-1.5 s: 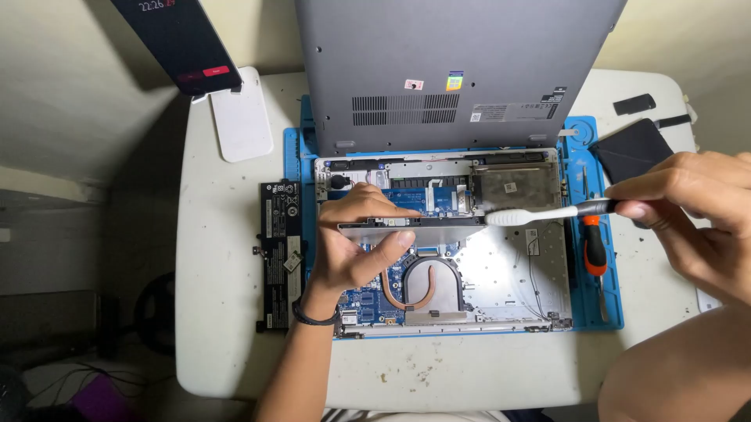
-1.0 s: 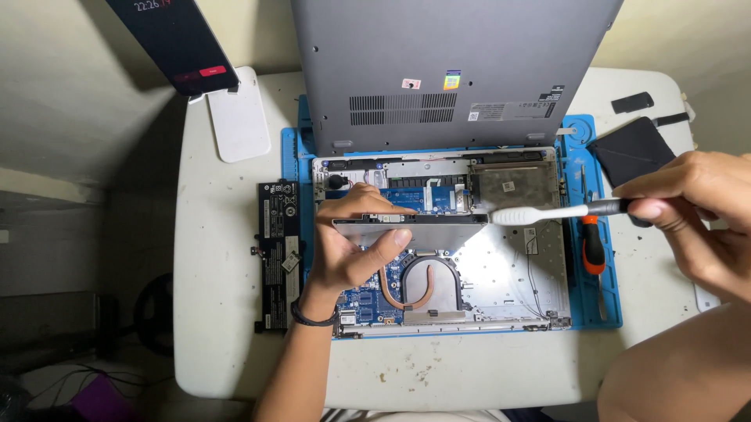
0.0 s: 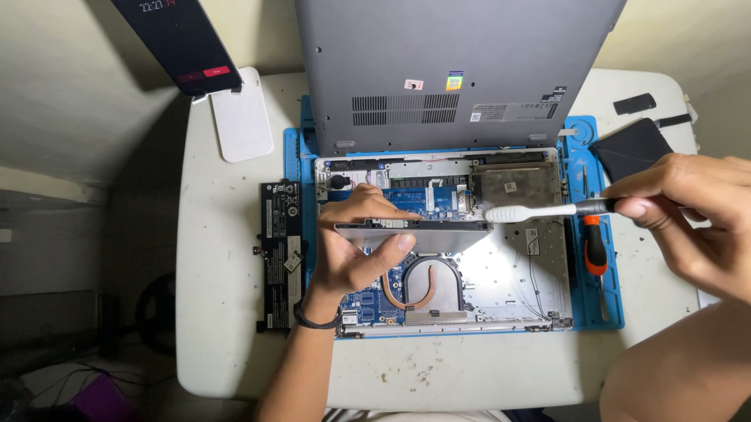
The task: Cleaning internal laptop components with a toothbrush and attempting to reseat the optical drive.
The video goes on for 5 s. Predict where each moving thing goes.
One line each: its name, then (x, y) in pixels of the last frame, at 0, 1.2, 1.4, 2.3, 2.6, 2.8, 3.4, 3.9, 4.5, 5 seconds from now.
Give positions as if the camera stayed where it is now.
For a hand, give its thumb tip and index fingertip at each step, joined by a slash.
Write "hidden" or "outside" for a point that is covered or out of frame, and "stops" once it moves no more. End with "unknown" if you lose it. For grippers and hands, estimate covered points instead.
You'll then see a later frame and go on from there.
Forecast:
white and black toothbrush: (567, 210) (489, 238) (449, 240) (472, 239) (453, 240) (481, 234) (480, 236) (551, 221) (532, 214) (474, 232)
silver optical drive: (418, 234) (446, 248) (438, 248) (443, 250) (439, 248) (428, 246) (447, 248) (419, 237) (423, 233) (448, 247)
left hand: (406, 239)/(411, 222) (437, 252)/(443, 242) (438, 251)/(444, 238) (433, 254)/(436, 243) (432, 249)/(439, 236) (419, 248)/(428, 231) (434, 251)/(440, 241) (408, 242)/(415, 229) (415, 236)/(418, 222) (433, 249)/(434, 245)
right hand: (621, 203)/(607, 197) (537, 228)/(527, 220) (499, 233)/(493, 224) (525, 234)/(518, 222) (504, 235)/(497, 226) (534, 230)/(524, 221) (527, 228)/(522, 216) (605, 226)/(591, 203) (580, 207)/(574, 204) (523, 220)/(515, 219)

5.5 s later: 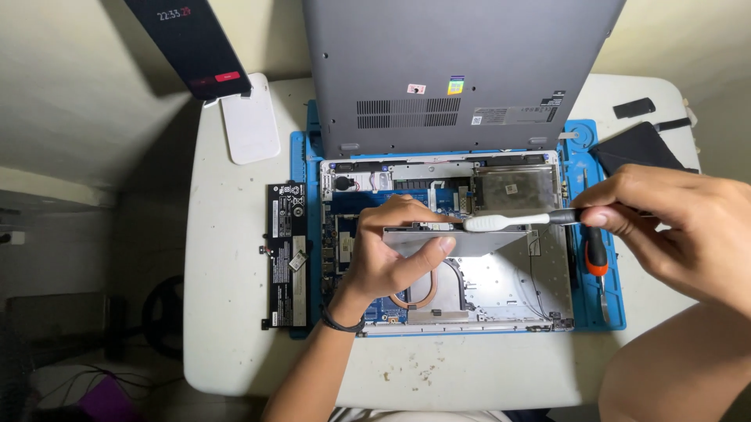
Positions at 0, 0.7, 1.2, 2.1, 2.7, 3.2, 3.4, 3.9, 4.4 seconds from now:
white and black toothbrush: (540, 218) (570, 202) (521, 228) (471, 227) (485, 227) (521, 218) (545, 216) (573, 216) (484, 227)
silver optical drive: (459, 240) (466, 217) (472, 242) (466, 241) (458, 240) (448, 234) (447, 233) (436, 230) (459, 238)
left hand: (449, 240)/(447, 230) (455, 219)/(458, 205) (463, 244)/(467, 228) (457, 241)/(461, 224) (449, 238)/(450, 228) (437, 233)/(440, 215) (438, 235)/(437, 221) (426, 232)/(431, 216) (450, 244)/(453, 229)
right hand: (588, 213)/(582, 213) (618, 197)/(614, 200) (575, 220)/(560, 218) (525, 220)/(514, 214) (545, 223)/(522, 215) (572, 220)/(555, 209) (593, 215)/(579, 207) (629, 217)/(605, 206) (544, 214)/(520, 215)

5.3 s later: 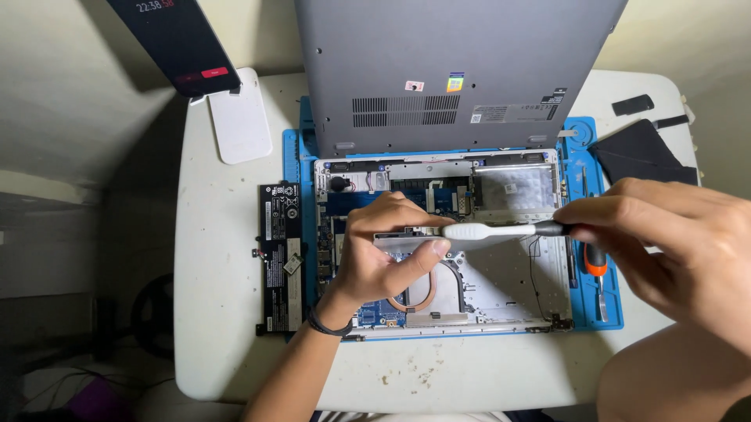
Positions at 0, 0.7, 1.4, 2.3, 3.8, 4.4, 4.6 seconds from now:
white and black toothbrush: (524, 230) (507, 233) (510, 223) (505, 231) (493, 230) (489, 226) (560, 208)
silver optical drive: (452, 243) (463, 246) (448, 241) (453, 247) (452, 244) (444, 242) (420, 227)
left hand: (441, 243)/(446, 225) (451, 247)/(457, 232) (435, 242)/(437, 222) (442, 244)/(451, 228) (443, 244)/(444, 233) (434, 239)/(438, 223) (408, 228)/(411, 208)
right hand: (579, 227)/(556, 216) (564, 225)/(544, 221) (565, 217)/(547, 216) (557, 228)/(541, 215) (548, 224)/(529, 217) (552, 217)/(527, 214) (614, 211)/(595, 194)

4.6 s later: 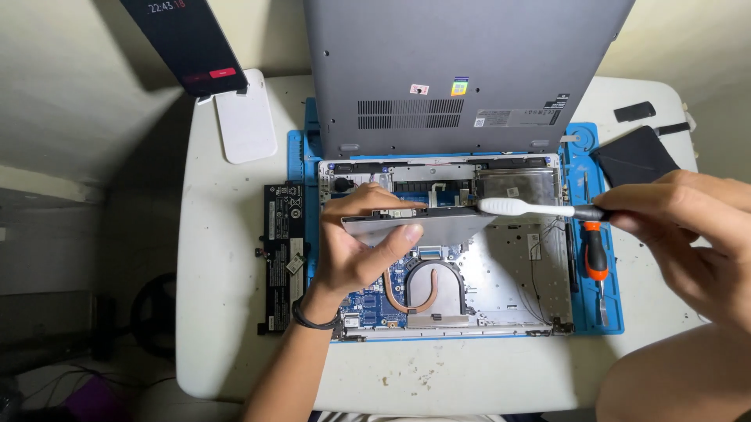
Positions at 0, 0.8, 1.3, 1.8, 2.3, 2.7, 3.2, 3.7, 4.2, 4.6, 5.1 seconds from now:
white and black toothbrush: (563, 211) (529, 225) (534, 220) (487, 226) (543, 202) (555, 181) (487, 201) (523, 199) (479, 204) (475, 206) (504, 209)
silver optical drive: (425, 227) (454, 243) (444, 239) (451, 242) (419, 226) (412, 211) (425, 209) (464, 235) (464, 235) (463, 237) (458, 233)
left hand: (413, 228)/(416, 209) (444, 244)/(444, 227) (432, 239)/(435, 221) (441, 240)/(442, 225) (406, 222)/(398, 216) (388, 202)/(386, 195) (401, 207)/(401, 188) (441, 228)/(451, 213) (430, 226)/(434, 214) (430, 233)/(432, 222) (424, 227)/(426, 215)
right hand: (617, 214)/(598, 198) (582, 222)/(566, 213) (586, 220)/(569, 211) (536, 226)/(523, 212) (594, 203)/(580, 194) (607, 189)/(598, 183) (491, 223)/(498, 208) (511, 221)/(523, 216) (522, 196)/(505, 191) (525, 199)/(506, 199) (552, 208)/(537, 201)

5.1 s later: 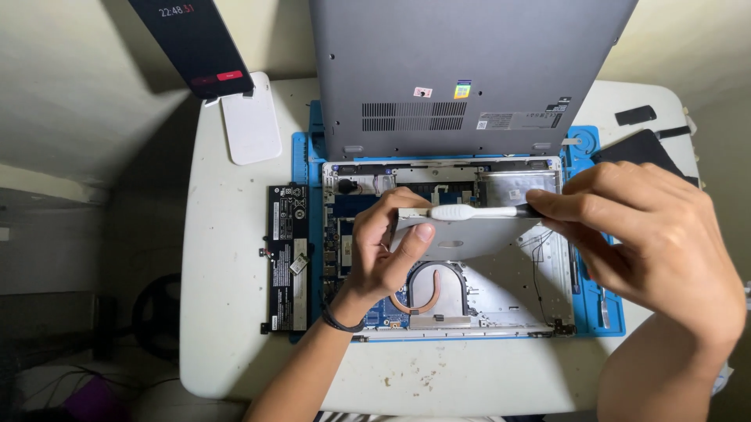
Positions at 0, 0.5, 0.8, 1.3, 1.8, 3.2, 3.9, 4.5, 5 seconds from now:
white and black toothbrush: (506, 212) (516, 214) (517, 214) (502, 219) (502, 220) (488, 222) (517, 209) (510, 212) (507, 214)
left hand: (427, 229)/(429, 217) (432, 236)/(434, 225) (428, 233)/(431, 224) (436, 237)/(437, 226) (430, 236)/(435, 223) (435, 235)/(441, 227) (425, 232)/(427, 225) (425, 232)/(429, 219) (426, 231)/(431, 218)
right hand: (553, 211)/(538, 204) (567, 217)/(548, 208) (571, 217)/(547, 208) (558, 221)/(533, 212) (563, 225)/(531, 212) (551, 221)/(521, 216) (592, 200)/(549, 202) (586, 199)/(543, 204) (599, 208)/(539, 207)

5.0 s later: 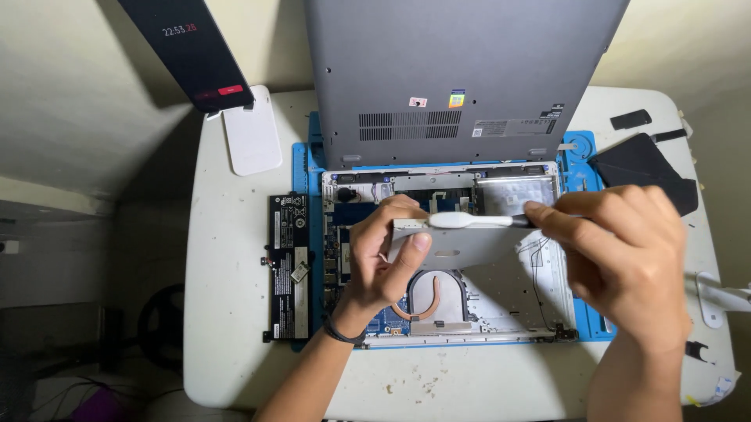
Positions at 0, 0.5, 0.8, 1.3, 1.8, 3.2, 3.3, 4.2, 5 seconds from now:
white and black toothbrush: (502, 220) (508, 218) (493, 224) (568, 209) (523, 187) (524, 224) (514, 226) (519, 225) (540, 216)
silver optical drive: (454, 244) (451, 241) (451, 244) (422, 231) (433, 223) (474, 243) (474, 245) (472, 245) (458, 235)
left hand: (422, 239)/(427, 226) (414, 235)/(424, 221) (417, 237)/(422, 223) (372, 218)/(382, 205) (380, 212)/(388, 203) (447, 242)/(449, 236) (446, 242)/(452, 227) (444, 241)/(447, 235) (428, 232)/(428, 229)
right hand: (593, 213)/(534, 213) (593, 210)/(539, 214) (577, 217)/(523, 218) (631, 200)/(601, 210) (497, 232)/(511, 234) (627, 217)/(542, 206) (603, 212)/(533, 209) (562, 218)/(537, 208) (647, 231)/(557, 200)

